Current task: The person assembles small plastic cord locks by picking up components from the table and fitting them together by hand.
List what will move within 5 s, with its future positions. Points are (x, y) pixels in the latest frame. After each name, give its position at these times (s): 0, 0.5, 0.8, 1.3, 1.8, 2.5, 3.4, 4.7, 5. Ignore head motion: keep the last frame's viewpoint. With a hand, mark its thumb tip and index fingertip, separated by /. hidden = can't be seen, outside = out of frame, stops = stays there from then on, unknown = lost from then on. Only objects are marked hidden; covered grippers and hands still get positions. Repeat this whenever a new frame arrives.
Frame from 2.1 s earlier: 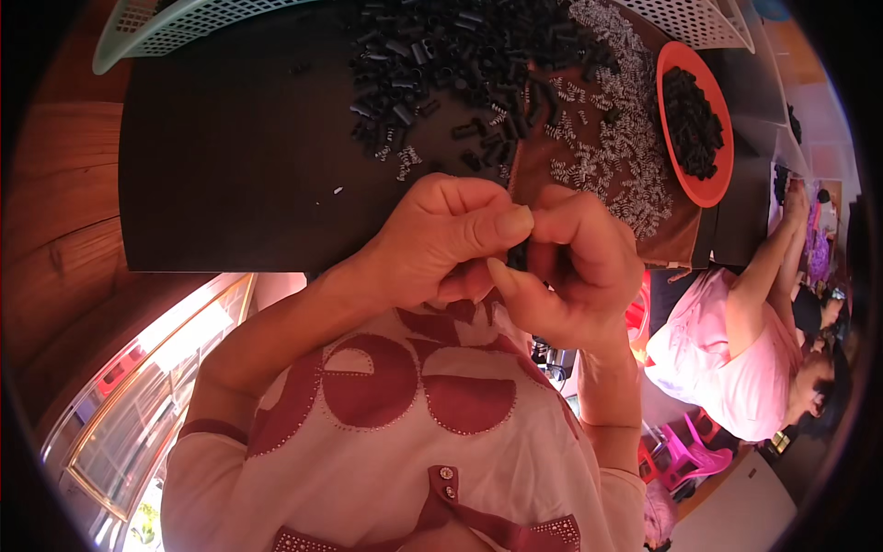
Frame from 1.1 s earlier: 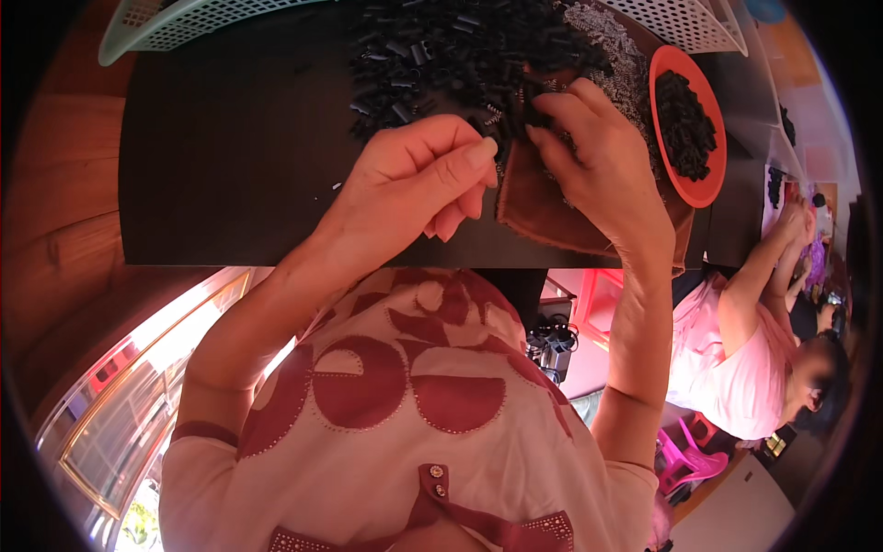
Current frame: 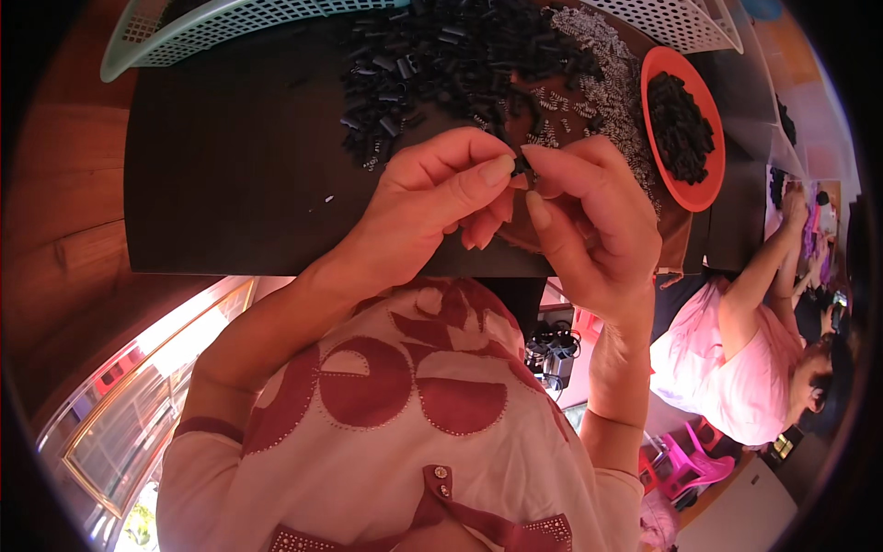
black cord lock housing: (520, 164) (510, 188) (507, 189) (502, 188) (499, 186) (496, 175) (492, 180) (449, 205) (450, 201)
left hand: (496, 156)/(519, 169) (485, 169)/(504, 173) (484, 172)/(501, 176) (478, 171)/(495, 175) (473, 171)/(491, 175) (468, 159)/(491, 165) (474, 158)/(490, 182) (424, 179)/(441, 198) (430, 176)/(448, 198)
right hand: (539, 195)/(537, 150) (613, 124)/(607, 113) (592, 112)/(587, 101) (591, 106)/(586, 92) (573, 83)/(581, 78) (594, 113)/(598, 111) (499, 186)/(520, 187) (546, 94)/(539, 81) (542, 90)/(536, 77)

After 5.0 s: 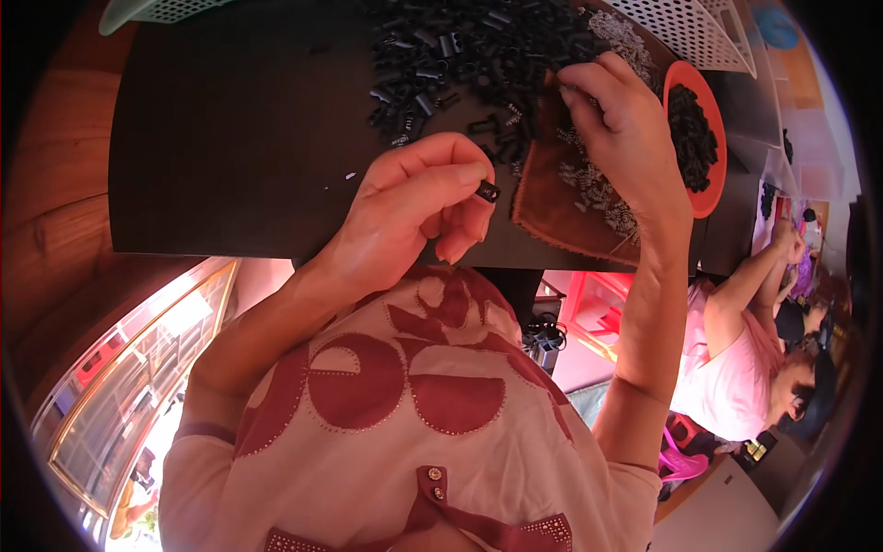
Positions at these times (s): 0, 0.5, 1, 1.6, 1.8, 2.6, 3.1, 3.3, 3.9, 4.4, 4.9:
black cord lock housing: (487, 190) (485, 175) (472, 211) (471, 206) (470, 203) (503, 185) (516, 197) (515, 202) (509, 203) (518, 219) (513, 218)
black cord lock plunger: hidden hidden hidden (447, 106) (459, 97) (527, 193) (533, 206) (531, 208) (524, 214) (532, 231) (523, 233)
small black plastic piece: hidden (569, 85) (512, 93) hidden hidden hidden hidden hidden hidden hidden hidden
left hand: (468, 163)/(484, 187) (464, 149)/(482, 176) (455, 179)/(470, 205) (455, 181)/(468, 206) (453, 174)/(467, 199) (481, 153)/(499, 177) (492, 165)/(508, 194) (497, 174)/(508, 203) (492, 173)/(500, 204) (509, 188)/(512, 217) (505, 179)/(510, 217)
right hand: (574, 89)/(569, 75) (570, 94)/(570, 83) (523, 102)/(522, 81) (474, 109)/(475, 101) (477, 99)/(475, 90) (535, 204)/(545, 181) (529, 217)/(545, 203) (527, 216)/(545, 205) (517, 215)/(538, 207) (515, 231)/(544, 225) (501, 238)/(533, 227)

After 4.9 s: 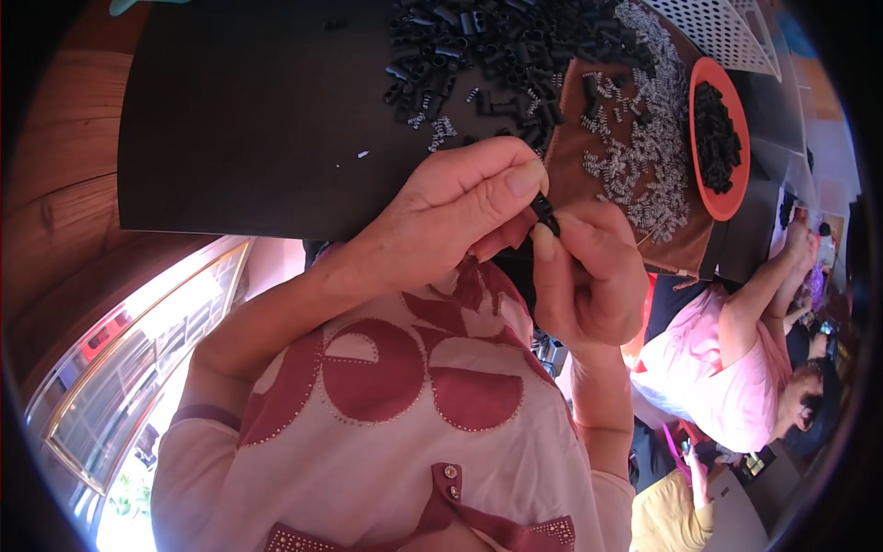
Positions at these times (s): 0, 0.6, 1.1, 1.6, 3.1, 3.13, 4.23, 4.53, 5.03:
black cord lock housing: (541, 207) (549, 220) (544, 213) (546, 218) (690, 166) (705, 156) hidden hidden hidden
black cord lock housing: (589, 87) (589, 87) (589, 87) (589, 87) (589, 87) (589, 87) (594, 111) (567, 174) (573, 186)
left hand: (534, 164)/(537, 207) (549, 186)/(542, 222) (541, 170)/(540, 213) (537, 165)/(538, 211) (555, 197)/(522, 258) (549, 190)/(519, 252) (520, 159)/(522, 209) (544, 139)/(553, 192) (553, 148)/(562, 183)
right hand: (526, 228)/(562, 217) (530, 249)/(568, 234) (529, 238)/(563, 204) (527, 238)/(550, 175) (649, 195)/(679, 170) (679, 172)/(700, 156) (597, 124)/(611, 116) (570, 179)/(588, 162) (593, 183)/(609, 152)

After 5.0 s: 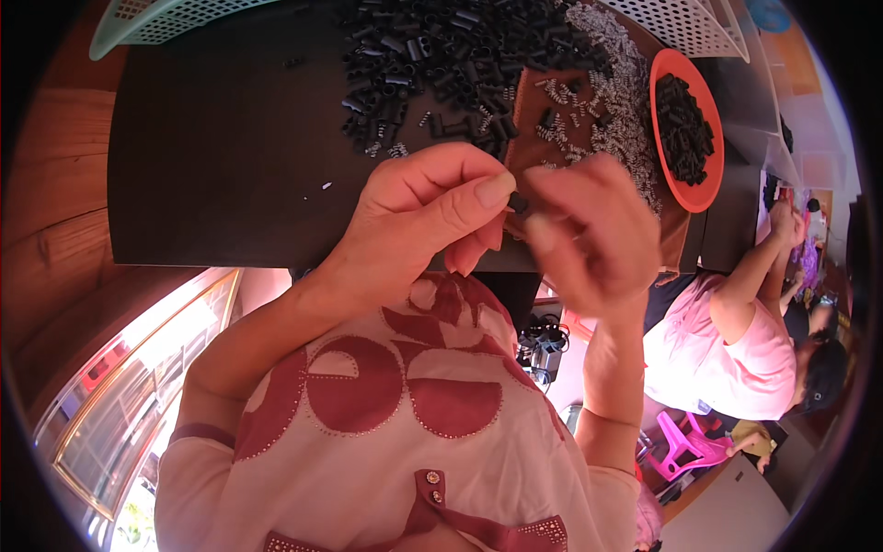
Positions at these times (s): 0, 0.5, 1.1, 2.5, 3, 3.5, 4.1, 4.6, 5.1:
black cord lock housing: (517, 203) (485, 196) hidden (545, 155) (525, 180) (515, 180) (502, 179) (525, 160) (544, 185)
black cord lock plunger: hidden hidden hidden hidden hidden hidden (499, 62) (570, 149) (575, 201)
left hand: (494, 169)/(510, 200) (463, 169)/(482, 190) (462, 133)/(492, 168) (525, 141)/(540, 173) (508, 156)/(517, 182) unknown
right hand: (542, 196)/(552, 165) (557, 85)/(557, 77) (576, 90)/(574, 90) (573, 142)/(576, 135) (510, 69)/(497, 49) (478, 74)/(494, 71) (516, 72)/(506, 56) (555, 159)/(581, 139) (567, 205)/(587, 190)

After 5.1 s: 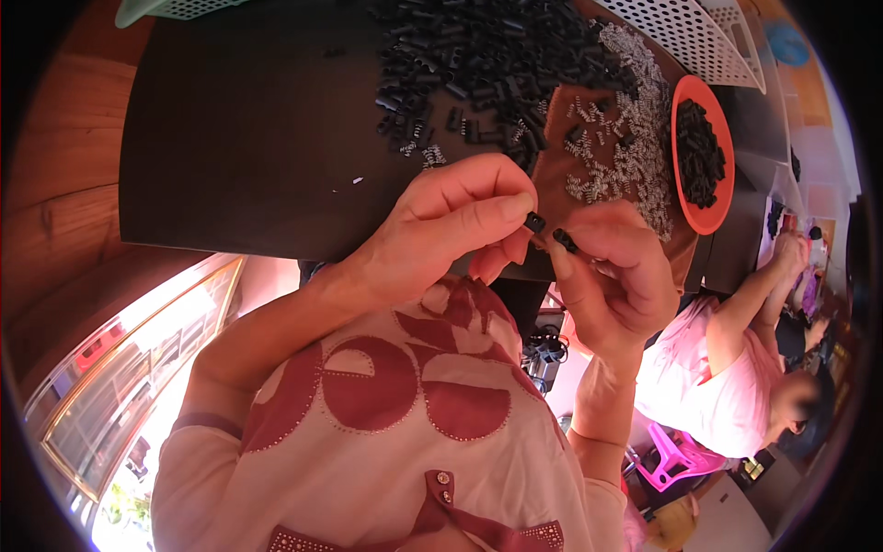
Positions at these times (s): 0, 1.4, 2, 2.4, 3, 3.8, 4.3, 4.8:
black cord lock housing: (534, 222) (515, 244) (505, 251) (508, 254) (506, 254) (507, 297) (575, 249) hidden
black cord lock plunger: (564, 240) (527, 259) (513, 265) (517, 269) (513, 270) hidden hidden hidden
left hand: (516, 195)/(526, 218) (514, 212)/(512, 241) (499, 219)/(502, 246) (501, 226)/(505, 251) (500, 223)/(503, 250) (508, 251)/(484, 293) (508, 253)/(476, 303) (500, 227)/(476, 286)
right hand: (557, 242)/(577, 231) (525, 264)/(543, 256) (503, 265)/(529, 258) (496, 279)/(531, 267) (496, 277)/(525, 255) (483, 292)/(514, 273) (564, 248)/(591, 229) (633, 153)/(639, 146)

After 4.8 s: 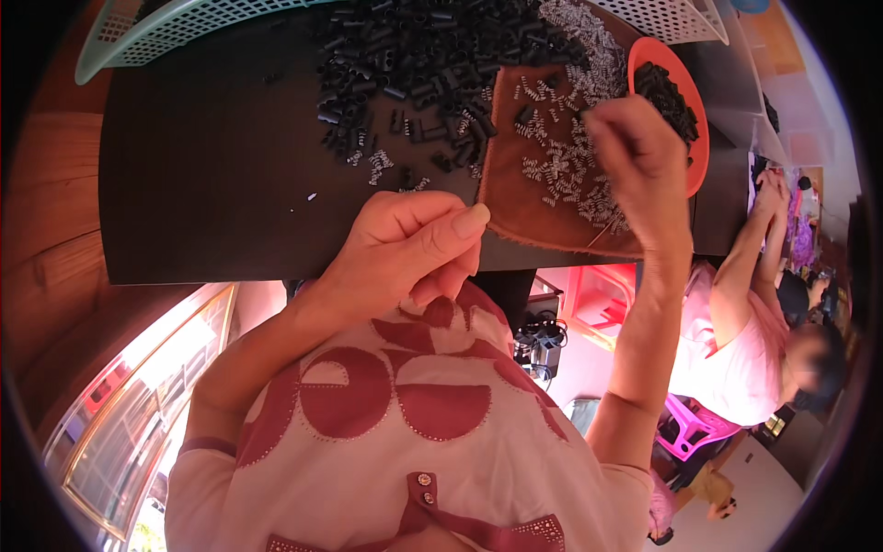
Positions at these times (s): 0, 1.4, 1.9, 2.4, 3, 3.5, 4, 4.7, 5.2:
black cord lock housing: (524, 115) (495, 175) (487, 181) (477, 189) (478, 201) (450, 213) (454, 217) (451, 215) (446, 205)
small metal spring: hidden hidden (527, 86) (514, 106) hidden hidden hidden hidden hidden
left hand: (471, 202)/(457, 266) (473, 133)/(483, 184) (459, 168)/(471, 194) (442, 182)/(457, 188) (443, 189)/(456, 208) (409, 186)/(429, 213) (413, 195)/(428, 220) (412, 192)/(428, 218) (403, 174)/(426, 200)
right hand: (598, 117)/(603, 109) (501, 201)/(510, 168) (544, 106)/(543, 93) (527, 111)/(524, 105) (474, 212)/(475, 193) (477, 157)/(478, 142) (465, 61)/(458, 47) (450, 75)/(453, 64) (472, 147)/(476, 127)

